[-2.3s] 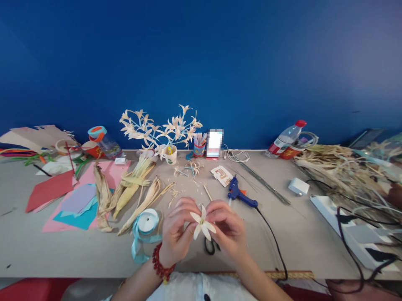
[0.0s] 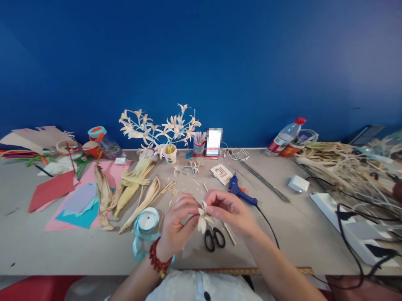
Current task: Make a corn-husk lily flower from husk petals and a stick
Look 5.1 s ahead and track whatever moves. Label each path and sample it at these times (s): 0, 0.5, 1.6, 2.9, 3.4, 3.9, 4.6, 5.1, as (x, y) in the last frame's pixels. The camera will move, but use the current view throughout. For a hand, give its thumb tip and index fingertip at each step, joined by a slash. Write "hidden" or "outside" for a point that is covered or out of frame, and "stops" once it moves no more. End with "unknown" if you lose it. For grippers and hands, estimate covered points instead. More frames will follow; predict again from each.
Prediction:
corn-husk lily flower: (203, 217) (202, 221) (201, 223) (204, 227) (205, 234) stops
left hand: (201, 216)/(203, 217) (201, 220)/(205, 223) (203, 224)/(204, 226) (207, 229)/(205, 232) (203, 241)/(208, 242) (205, 243)/(211, 241) (208, 246)/(206, 239) (206, 239)/(205, 236)
right hand: (206, 208)/(209, 211) (206, 209)/(210, 213) (211, 219)/(205, 220) (222, 205)/(216, 203) (219, 220)/(209, 219) (215, 236)/(204, 229) (214, 232)/(202, 225) (210, 227)/(201, 219)

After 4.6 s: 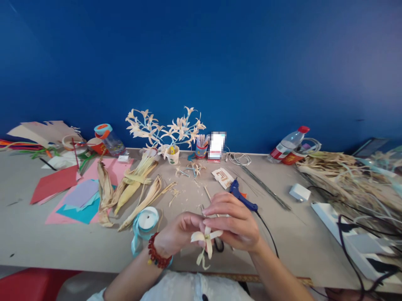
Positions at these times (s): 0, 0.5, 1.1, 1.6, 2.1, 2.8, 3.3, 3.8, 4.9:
corn-husk lily flower: (207, 237) (206, 237) (202, 206) (203, 206) (203, 212) (204, 212) (200, 206) (197, 203) (197, 202)
left hand: (209, 247)/(207, 241) (207, 240)/(205, 238) (201, 208)/(205, 208) (198, 208)/(200, 203) (196, 213)/(201, 215) (200, 219)/(201, 216) (200, 212)/(199, 214) (201, 212)/(202, 214) (195, 208)/(194, 208)
right hand: (217, 233)/(204, 226) (212, 228)/(203, 221) (203, 214)/(200, 209) (204, 213)/(200, 217) (205, 220)/(201, 230) (206, 223)/(205, 229) (203, 220)/(202, 230) (201, 217)/(200, 231) (215, 216)/(212, 220)

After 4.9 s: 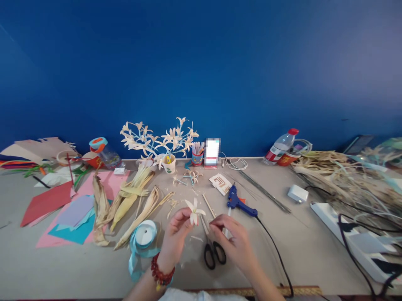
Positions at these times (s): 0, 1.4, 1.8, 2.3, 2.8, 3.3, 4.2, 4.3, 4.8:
corn-husk lily flower: (194, 212) (203, 222) (186, 206) (190, 203) (190, 205) (211, 184) (210, 193) (207, 196) (207, 201)
blue hot glue gun: (237, 201) (237, 201) (235, 201) (233, 198) (239, 193) (238, 205) (247, 226) (249, 231) (244, 233)
left hand: (192, 219)/(192, 219) (196, 225)/(198, 228) (187, 214)/(188, 216) (189, 213)/(188, 217) (190, 216)/(188, 216) (210, 193)/(211, 197) (211, 202)/(211, 206) (210, 207)/(209, 209) (209, 213)/(208, 215)
right hand: (213, 226)/(211, 230) (209, 228)/(205, 226) (244, 211)/(238, 198) (244, 206)/(237, 200) (247, 201)/(238, 195) (247, 212)/(239, 203) unknown

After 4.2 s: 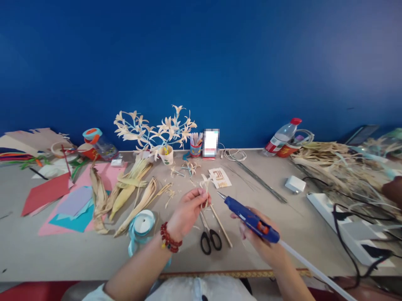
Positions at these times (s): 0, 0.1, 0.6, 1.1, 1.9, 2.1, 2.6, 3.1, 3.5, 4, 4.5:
corn-husk lily flower: (206, 184) (203, 187) (203, 192) (201, 192) (199, 192) (199, 192) (193, 192) (127, 191) (114, 204) (105, 212) (104, 218)
blue hot glue gun: (242, 216) (244, 221) (239, 222) (238, 223) (236, 223) (235, 224) (229, 198) (234, 193) stops
light blue ribbon on a spool: (143, 224) (143, 224) (143, 224) (143, 224) (143, 224) (143, 224) (143, 224) (143, 224) (140, 231) stops
left hand: (207, 193)/(207, 196) (205, 198)/(205, 199) (204, 203)/(204, 205) (203, 203)/(202, 205) (201, 203)/(200, 206) (201, 204)/(200, 206) (196, 206)/(193, 212) (130, 198)/(130, 199) (121, 209)/(121, 210) (112, 219)/(112, 220) (109, 226)/(110, 228)

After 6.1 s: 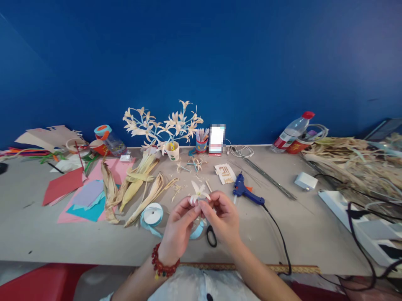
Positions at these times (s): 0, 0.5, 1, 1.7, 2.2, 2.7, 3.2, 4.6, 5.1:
right hand: (201, 202)/(206, 207) (201, 202)/(206, 209) (199, 202)/(202, 205) (195, 202)/(198, 205) (194, 205)/(199, 207) (196, 207)/(202, 207) (195, 203)/(200, 205) stops

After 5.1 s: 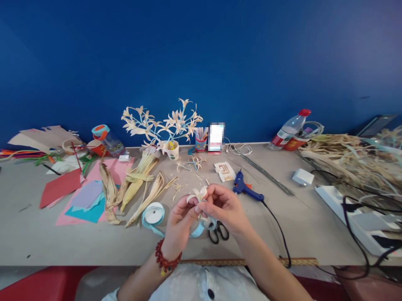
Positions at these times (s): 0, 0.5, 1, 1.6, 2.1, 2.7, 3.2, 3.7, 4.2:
corn-husk lily flower: (199, 196) (200, 196) (202, 195) (202, 192) (203, 193) (204, 194) (207, 189) (206, 192) (205, 188)
left hand: (200, 205)/(199, 207) (199, 206)/(196, 203) (202, 205)/(200, 204) (202, 204)/(203, 204) (203, 206)/(203, 205) (203, 207)/(202, 205) (203, 206)/(202, 205) (205, 207)/(202, 210) (201, 204)/(201, 198)

